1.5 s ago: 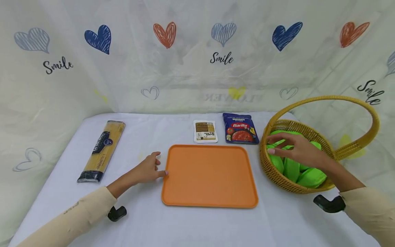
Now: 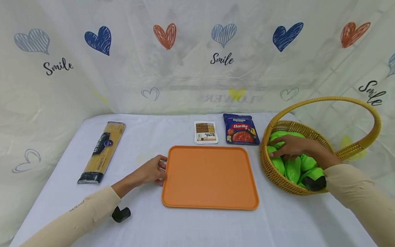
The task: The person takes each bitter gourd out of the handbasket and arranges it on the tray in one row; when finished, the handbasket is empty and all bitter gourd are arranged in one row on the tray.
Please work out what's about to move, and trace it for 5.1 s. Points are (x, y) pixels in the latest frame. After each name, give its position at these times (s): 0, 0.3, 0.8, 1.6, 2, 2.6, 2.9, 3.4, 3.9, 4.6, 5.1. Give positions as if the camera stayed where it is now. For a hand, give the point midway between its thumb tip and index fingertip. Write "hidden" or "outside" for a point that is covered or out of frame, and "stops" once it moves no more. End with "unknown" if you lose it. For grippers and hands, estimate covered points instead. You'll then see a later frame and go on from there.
green bitter gourd: (276, 161) (277, 160) (277, 158) (280, 148) (284, 146) (283, 152) (279, 161) (262, 166) (243, 168) (220, 169) (210, 166)
right hand: (276, 150) (274, 152) (275, 150) (283, 137) (287, 133) (287, 138) (281, 145) (264, 150) (244, 152) (222, 155) (212, 153)

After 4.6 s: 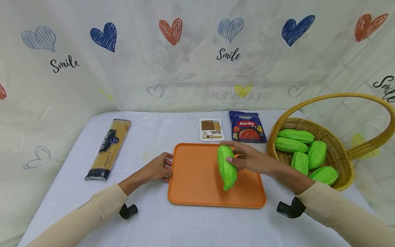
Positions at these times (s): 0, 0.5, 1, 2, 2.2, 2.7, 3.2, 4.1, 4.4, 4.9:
green bitter gourd: (227, 167) (216, 164) (210, 162) (195, 159) (193, 158) (187, 158) stops
right hand: (228, 152) (219, 151) (212, 149) (199, 147) (197, 146) (192, 147) (190, 146) (200, 145) (209, 149) (231, 159)

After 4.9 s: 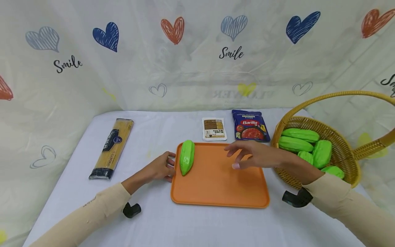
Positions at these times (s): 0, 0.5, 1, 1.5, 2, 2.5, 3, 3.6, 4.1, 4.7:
green bitter gourd: (296, 145) (296, 145) (296, 145) (296, 145) (296, 145) (296, 145) (296, 145) (296, 144) (299, 137) (301, 134)
right hand: (234, 159) (271, 163) (300, 153) (300, 135) (293, 135) (290, 139) (290, 142) (290, 141) (295, 132) (300, 122)

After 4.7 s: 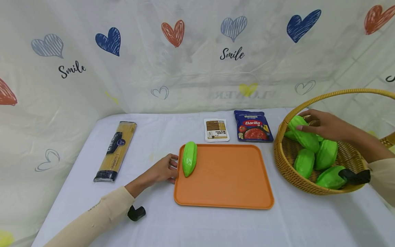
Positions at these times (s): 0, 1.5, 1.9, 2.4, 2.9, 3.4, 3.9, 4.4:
green bitter gourd: (304, 134) (301, 154) (298, 161) (284, 161) (268, 160) (254, 154) (240, 157) (228, 160)
right hand: (304, 122) (300, 135) (297, 143) (286, 146) (269, 145) (255, 140) (243, 142) (232, 145)

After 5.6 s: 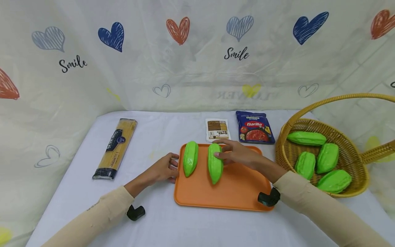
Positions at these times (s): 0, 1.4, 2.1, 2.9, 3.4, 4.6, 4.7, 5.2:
green bitter gourd: (215, 163) (202, 159) stops
right hand: (219, 149) (208, 147) (207, 145) (218, 145) (237, 147) (294, 151) (298, 151) (312, 143)

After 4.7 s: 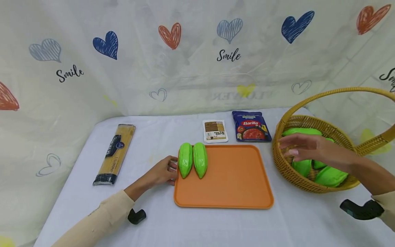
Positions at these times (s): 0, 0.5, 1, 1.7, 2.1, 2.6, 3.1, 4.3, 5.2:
green bitter gourd: (302, 167) (302, 167) (302, 167) (299, 160) (298, 162) (297, 162) (295, 159) (300, 153) (283, 158)
right hand: (293, 147) (307, 138) (309, 138) (302, 142) (296, 146) (294, 150) (294, 148) (298, 136) (282, 140)

